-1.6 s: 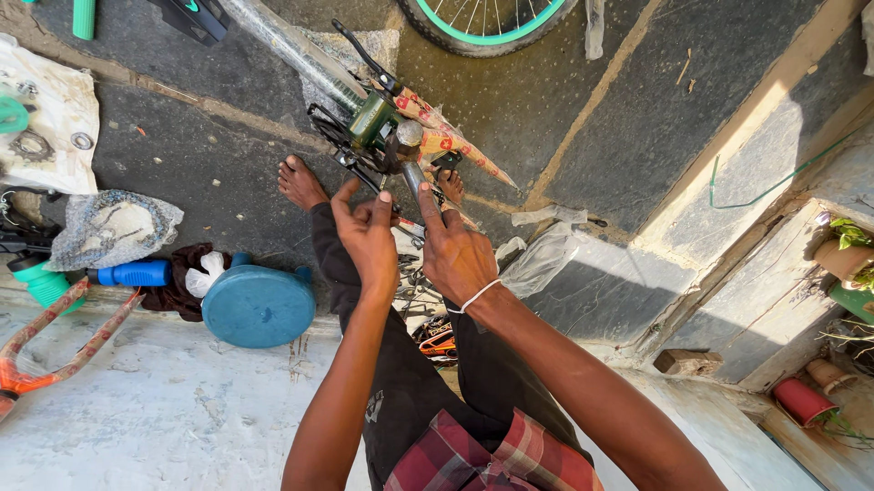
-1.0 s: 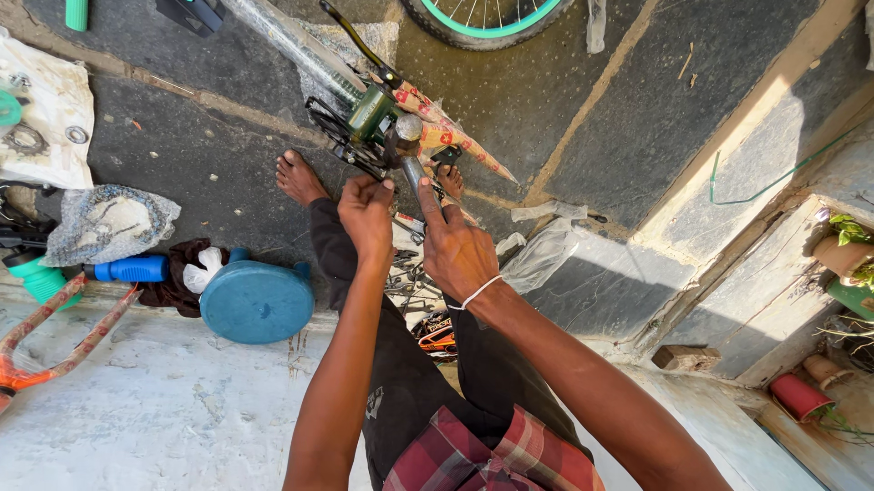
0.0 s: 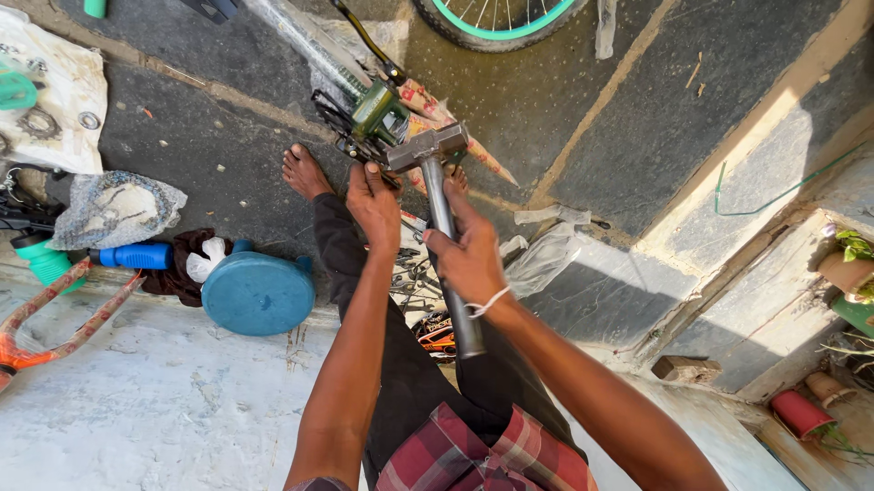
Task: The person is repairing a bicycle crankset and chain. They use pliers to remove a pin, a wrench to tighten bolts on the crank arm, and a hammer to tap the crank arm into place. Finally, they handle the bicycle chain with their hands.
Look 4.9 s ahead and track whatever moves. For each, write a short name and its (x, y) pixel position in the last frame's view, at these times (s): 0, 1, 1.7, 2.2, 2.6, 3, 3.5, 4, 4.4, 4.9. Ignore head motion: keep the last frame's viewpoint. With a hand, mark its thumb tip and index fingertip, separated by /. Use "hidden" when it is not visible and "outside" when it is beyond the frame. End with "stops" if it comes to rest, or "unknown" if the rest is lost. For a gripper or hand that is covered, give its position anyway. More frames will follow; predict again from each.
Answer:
metal hammer: (440, 211) (559, 322) (538, 304) (489, 244) (464, 214) (492, 190) stops
bicycle chain: hidden (446, 193) (446, 193) (446, 193) (442, 212) (439, 165) (445, 152) (419, 173) (429, 171) (427, 160)
black bicycle crankset: (352, 136) (339, 128) (371, 141) (371, 141) (371, 141) (371, 141) (371, 141) (371, 141) hidden hidden
left hand: (374, 160)/(385, 172) (317, 140)/(305, 125) (380, 306)/(377, 312) (349, 309)/(344, 304) (443, 199)/(448, 193) (431, 183)/(417, 185) (435, 154)/(446, 154) (427, 126)/(436, 122) (434, 142)/(436, 150) (406, 183)/(411, 173)
right hand: (438, 224)/(459, 167) (549, 334)/(561, 300) (529, 321)/(544, 295) (472, 251)/(479, 248) (445, 237)/(449, 234) (448, 195)/(451, 184) (433, 179)/(439, 149) (428, 193)/(421, 192) (400, 217)/(394, 217) (439, 195)/(437, 187)

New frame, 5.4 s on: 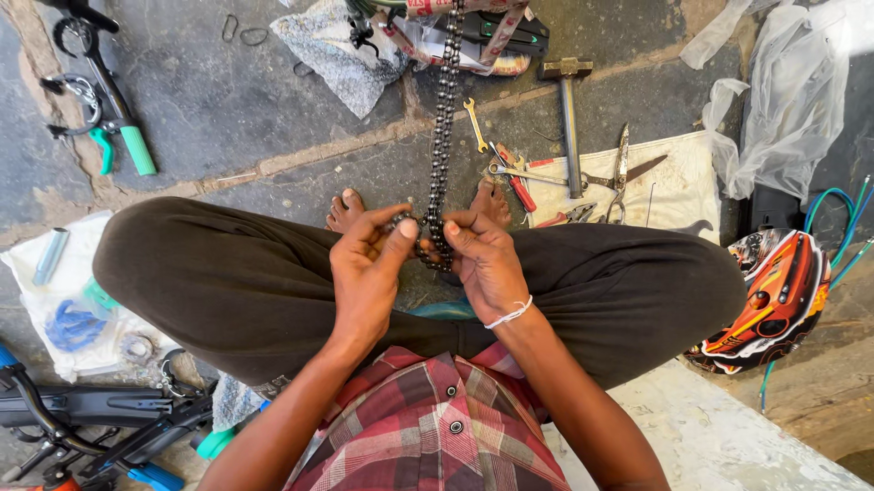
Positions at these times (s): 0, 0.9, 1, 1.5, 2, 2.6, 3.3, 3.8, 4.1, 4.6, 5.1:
bicycle chain: (437, 177) (419, 190) (423, 186) (424, 183) (435, 184) (431, 180) (415, 179) (409, 201) (428, 200) (445, 215) (446, 214)
left hand: (410, 228)/(409, 210) (366, 230)/(360, 216) (383, 239)/(364, 220) (378, 261)/(379, 238) (378, 278)/(394, 262) (391, 293)/(398, 264) (383, 239)/(362, 231) (371, 237)/(381, 228) (407, 303)/(377, 241) (402, 264)/(395, 235) (424, 227)/(432, 206)
right hand: (452, 226)/(445, 220) (424, 220)/(413, 219) (421, 222)/(414, 221) (436, 239)/(425, 219) (447, 223)/(437, 222) (443, 220)/(433, 201) (402, 206)/(411, 212) (418, 249)/(415, 234) (430, 262)/(423, 270) (454, 307)/(449, 313) (453, 303)/(447, 296)

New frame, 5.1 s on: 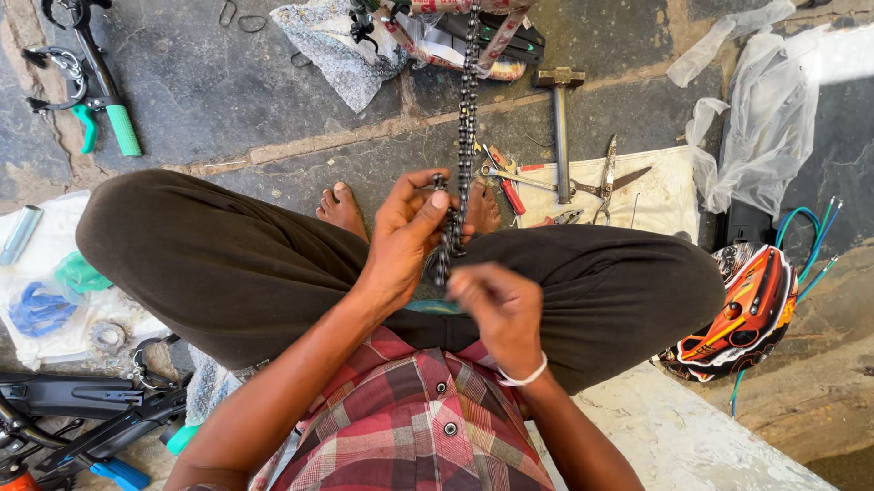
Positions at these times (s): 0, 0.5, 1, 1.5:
bicycle chain: (462, 184) (441, 180) (465, 203) (398, 189)
left hand: (439, 195)/(447, 176) (418, 191)/(421, 171) (417, 231)/(411, 214) (349, 272)/(334, 269)
right hand: (463, 275)/(455, 268) (490, 197)/(478, 189) (542, 202)/(544, 189) (434, 145)/(438, 145)

